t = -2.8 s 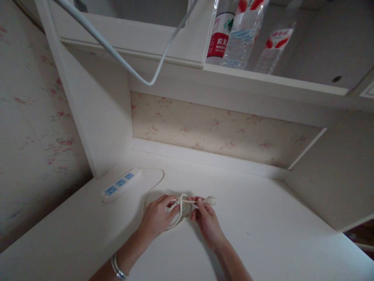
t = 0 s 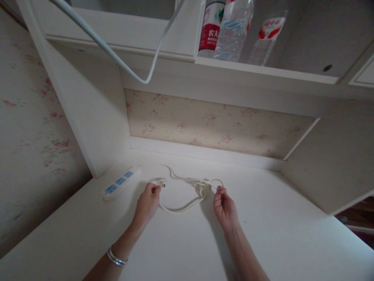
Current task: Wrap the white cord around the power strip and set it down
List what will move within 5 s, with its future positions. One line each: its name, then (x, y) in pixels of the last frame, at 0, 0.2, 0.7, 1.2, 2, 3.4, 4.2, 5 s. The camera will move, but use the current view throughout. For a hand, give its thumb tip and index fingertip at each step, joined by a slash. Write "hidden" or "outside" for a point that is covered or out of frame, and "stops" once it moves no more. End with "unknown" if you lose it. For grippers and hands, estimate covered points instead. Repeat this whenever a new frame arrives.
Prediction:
white power strip cord: (198, 189) (192, 186) (189, 191) (192, 190) (189, 197) (172, 195) (173, 189) (180, 194)
left hand: (159, 186)/(158, 190) (165, 193)/(164, 199) (170, 196)/(166, 206) (169, 189)/(175, 190) (175, 196)/(176, 194) (166, 188)/(169, 187) (168, 189)/(168, 182) (176, 194)/(178, 196)
right hand: (222, 191)/(224, 187) (216, 189)/(216, 186) (200, 192)/(197, 205) (207, 204)/(210, 212) (201, 205)/(199, 200) (214, 192)/(216, 185) (203, 194)/(202, 194) (190, 202)/(188, 200)

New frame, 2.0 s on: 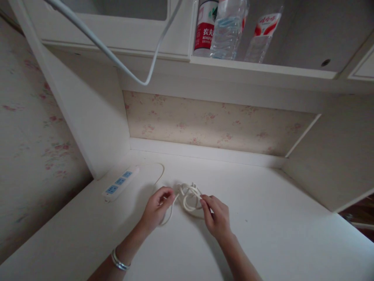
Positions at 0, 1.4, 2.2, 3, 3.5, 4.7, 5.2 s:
white power strip cord: (188, 197) (171, 195) (172, 190) (180, 194) (180, 196) (188, 202) (182, 204)
left hand: (174, 196)/(175, 195) (165, 188)/(169, 187) (167, 190)/(167, 183) (176, 194)/(178, 196) (178, 198)/(178, 202) (162, 191)/(167, 184) (180, 208)/(183, 204)
right hand: (201, 205)/(199, 200) (214, 192)/(216, 185) (203, 194)/(202, 194) (190, 203)/(188, 200) (173, 212)/(170, 206) (202, 199)/(204, 208) (191, 204)/(190, 212)

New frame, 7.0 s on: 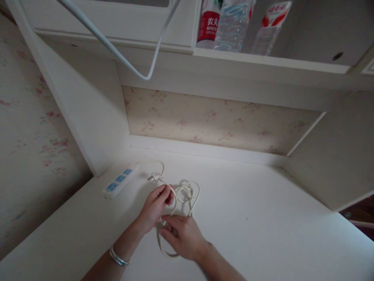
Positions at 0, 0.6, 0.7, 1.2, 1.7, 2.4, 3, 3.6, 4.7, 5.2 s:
white power strip cord: (183, 194) (187, 191) (187, 190) (188, 194) (187, 193) (183, 186) (187, 181) (186, 180) (185, 194) (184, 194)
left hand: (170, 187)/(174, 193) (185, 200)/(192, 200) (184, 198)/(189, 195) (186, 222)/(184, 221) (185, 220)/(183, 224) (153, 180)/(156, 181) (143, 186)/(148, 175) (154, 190)/(162, 177) (183, 201)/(188, 197) (177, 198)/(181, 194)
right hand: (163, 233)/(160, 222) (181, 207)/(178, 204) (184, 206)/(181, 198) (227, 183)/(225, 185) (230, 186)/(231, 183) (193, 208)/(191, 201) (213, 196)/(212, 200) (194, 187)/(194, 181) (194, 196)/(195, 193) (197, 192)/(198, 190)

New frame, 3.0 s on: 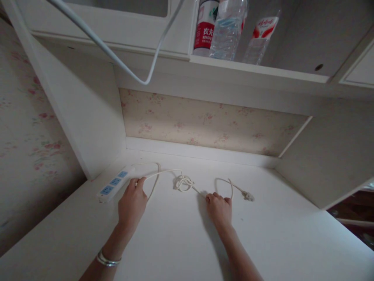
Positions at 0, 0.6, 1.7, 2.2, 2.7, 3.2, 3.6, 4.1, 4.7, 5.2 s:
white power strip cord: (183, 183) (183, 182) (182, 196) (181, 196) (183, 192) (183, 195) (180, 197) (181, 194) (181, 199) (179, 193)
left hand: (140, 189)/(145, 178) (151, 192)/(159, 180) (180, 203)/(185, 199) (174, 200)/(178, 196) (170, 194)/(171, 190) (168, 190)/(161, 208) (178, 198)/(181, 211) (177, 202)/(177, 210) (179, 202)/(185, 222) (179, 202)/(178, 213)
right hand: (210, 198)/(208, 201) (190, 189)/(191, 183) (191, 198)/(191, 195) (193, 193)/(194, 192) (201, 188)/(199, 188) (200, 189)/(199, 189) (191, 194)/(190, 193) (196, 190)/(195, 190) (193, 192)/(191, 192) (199, 191)/(198, 190)

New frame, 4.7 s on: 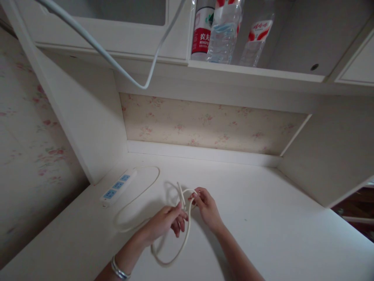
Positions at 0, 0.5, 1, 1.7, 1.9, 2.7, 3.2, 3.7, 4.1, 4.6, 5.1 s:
white power strip cord: (183, 201) (181, 195) (186, 189) (191, 197) (189, 199) (187, 201) (189, 197) (189, 197) (196, 195) (184, 195) (188, 202)
left hand: (182, 204)/(189, 224) (182, 204)/(181, 215) (180, 222)/(183, 225) (171, 208)/(175, 204) (167, 205)/(171, 202) (178, 203)/(179, 220) (167, 192)/(184, 209) (180, 206)/(182, 196) (183, 221)/(183, 231) (181, 202)/(181, 194) (170, 191)/(169, 197)
right hand: (195, 193)/(194, 193) (202, 192)/(200, 191) (209, 189)/(210, 189) (216, 186)/(218, 185) (214, 189)/(214, 188) (203, 194)/(203, 187) (210, 188)/(208, 191) (209, 187)/(205, 196) (218, 185)/(213, 188) (198, 194)/(193, 204) (214, 186)/(213, 186)

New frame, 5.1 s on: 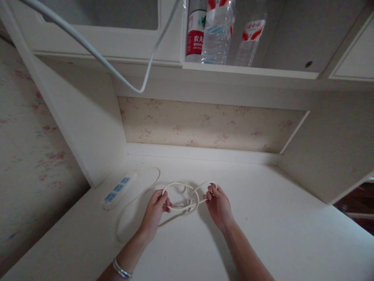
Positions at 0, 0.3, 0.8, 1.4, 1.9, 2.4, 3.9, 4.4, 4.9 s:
white power strip cord: (187, 203) (189, 203) (188, 205) (185, 208) (186, 213) (186, 217) (189, 225) (198, 214) (203, 203)
left hand: (169, 193)/(168, 198) (167, 192)/(166, 202) (166, 192)/(166, 200) (171, 193)/(171, 197) (163, 192)/(163, 199) (169, 198)/(170, 196) (171, 195)/(172, 199) (189, 184)/(191, 186) (190, 187)/(189, 181)
right hand: (213, 186)/(212, 186) (214, 188)/(215, 193) (214, 188)/(220, 201) (206, 206)/(205, 211) (243, 203)/(241, 213) (232, 190)/(229, 195) (286, 162)/(286, 168) (294, 183)/(300, 189) (287, 191)/(287, 187)

